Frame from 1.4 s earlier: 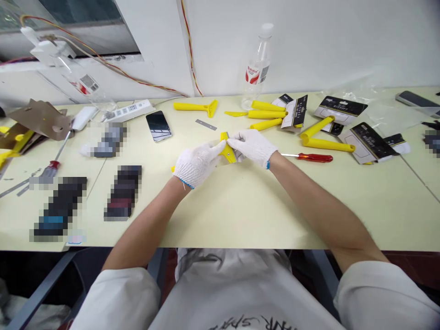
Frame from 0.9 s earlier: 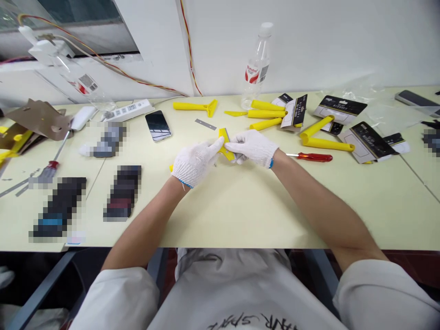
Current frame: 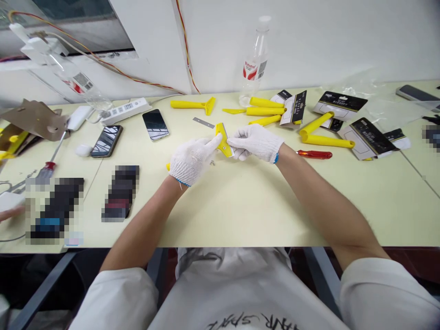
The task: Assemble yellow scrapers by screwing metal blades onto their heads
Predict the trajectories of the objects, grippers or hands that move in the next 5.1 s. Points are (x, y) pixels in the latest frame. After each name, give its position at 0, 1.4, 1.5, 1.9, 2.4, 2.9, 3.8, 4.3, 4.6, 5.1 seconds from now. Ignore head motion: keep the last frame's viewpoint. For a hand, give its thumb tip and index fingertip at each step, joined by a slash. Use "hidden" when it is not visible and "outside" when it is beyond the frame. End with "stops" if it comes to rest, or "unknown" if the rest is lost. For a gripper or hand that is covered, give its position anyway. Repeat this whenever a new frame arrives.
yellow scraper with metal blade: (221, 142) (220, 139) (218, 138) (219, 134) (218, 137) (217, 139) (197, 131) (200, 133) (200, 133) (203, 134)
right hand: (220, 145)/(234, 148) (221, 149)/(230, 148) (223, 147)/(228, 147) (220, 148)/(227, 145) (218, 150)/(223, 149) (218, 148)/(222, 150) (217, 161)/(218, 166) (218, 170)/(222, 163) (233, 162)/(229, 165) (234, 152)/(228, 157)

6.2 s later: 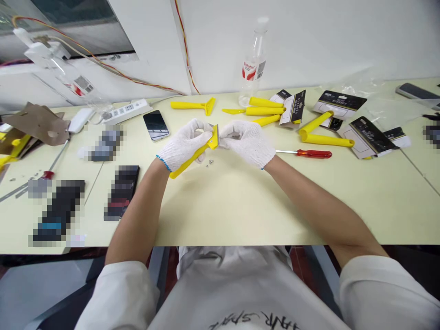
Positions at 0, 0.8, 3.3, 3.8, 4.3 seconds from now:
yellow scraper with metal blade: (201, 150) (203, 155) (216, 136) (217, 133) (222, 135)
left hand: (218, 135)/(208, 133) (218, 140)/(220, 141) (223, 140)/(224, 141) (224, 138)/(225, 141) (224, 144)/(221, 149)
right hand: (211, 144)/(218, 141) (213, 127)/(222, 130) unknown

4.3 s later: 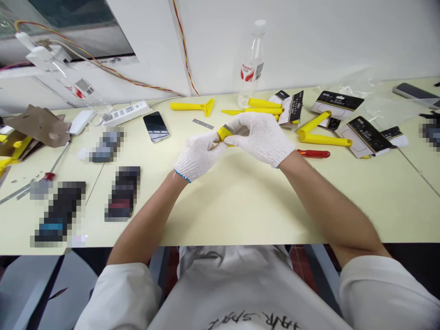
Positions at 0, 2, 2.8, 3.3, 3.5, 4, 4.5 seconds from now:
yellow scraper with metal blade: (221, 136) (196, 131) (197, 132) stops
red-handled screwdriver: (306, 153) (291, 150) (243, 154) (244, 155) (244, 155) (244, 156) (245, 160)
left hand: (223, 144)/(220, 150) (199, 134)/(195, 134) (199, 137)/(199, 136) (201, 132)/(198, 136) (200, 132)/(197, 135) (196, 134)/(196, 136) (196, 140)/(197, 139)
right hand: (224, 140)/(219, 136) (290, 154)/(306, 160) (241, 157)/(249, 165) (242, 158)/(250, 165) (242, 158)/(250, 165) (243, 159)/(248, 165) (241, 166)/(254, 171)

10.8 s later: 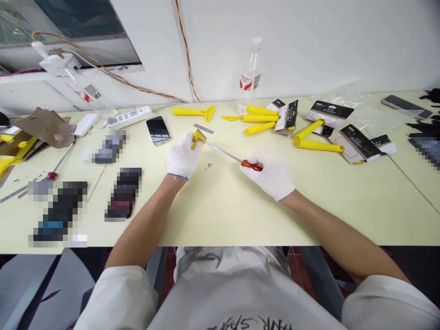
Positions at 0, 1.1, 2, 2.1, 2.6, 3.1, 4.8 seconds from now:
red-handled screwdriver: (241, 161) (240, 163) (242, 164) (242, 164) (243, 167) (243, 167) (283, 161)
left hand: (196, 143)/(195, 144) (194, 143)/(194, 145) (196, 143)/(196, 143) (196, 144)/(196, 143) (199, 143)/(198, 144) (199, 142)/(198, 143) (189, 119)/(177, 120)
right hand: (241, 167)/(246, 168) (240, 168)/(247, 171) (241, 166)/(242, 174) (240, 166)/(245, 178) (246, 159)/(250, 176) (254, 155)/(257, 172) (375, 153)/(390, 150)

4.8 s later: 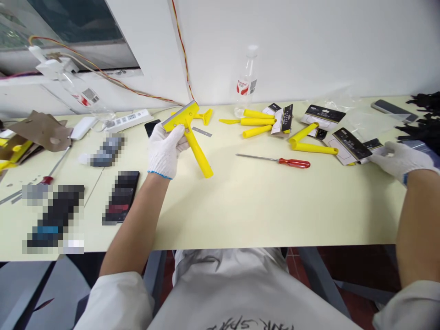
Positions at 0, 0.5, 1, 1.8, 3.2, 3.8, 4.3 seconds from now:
yellow scraper with metal blade: (191, 138) (195, 140) (196, 139) (210, 143) (277, 121) (275, 125) (275, 125)
black and white packaging card: (372, 148) hidden hidden (241, 167) (294, 105) (288, 112) (288, 112)
yellow scraper without blade: (201, 116) (201, 116) (201, 116) (201, 116) (195, 114) (196, 114) (176, 110)
left hand: (188, 123)/(176, 124) (192, 129)/(181, 126) (186, 124)/(176, 126) (205, 131)/(190, 135) (191, 118)/(189, 114) (197, 113)/(192, 116) (177, 113)/(169, 118)

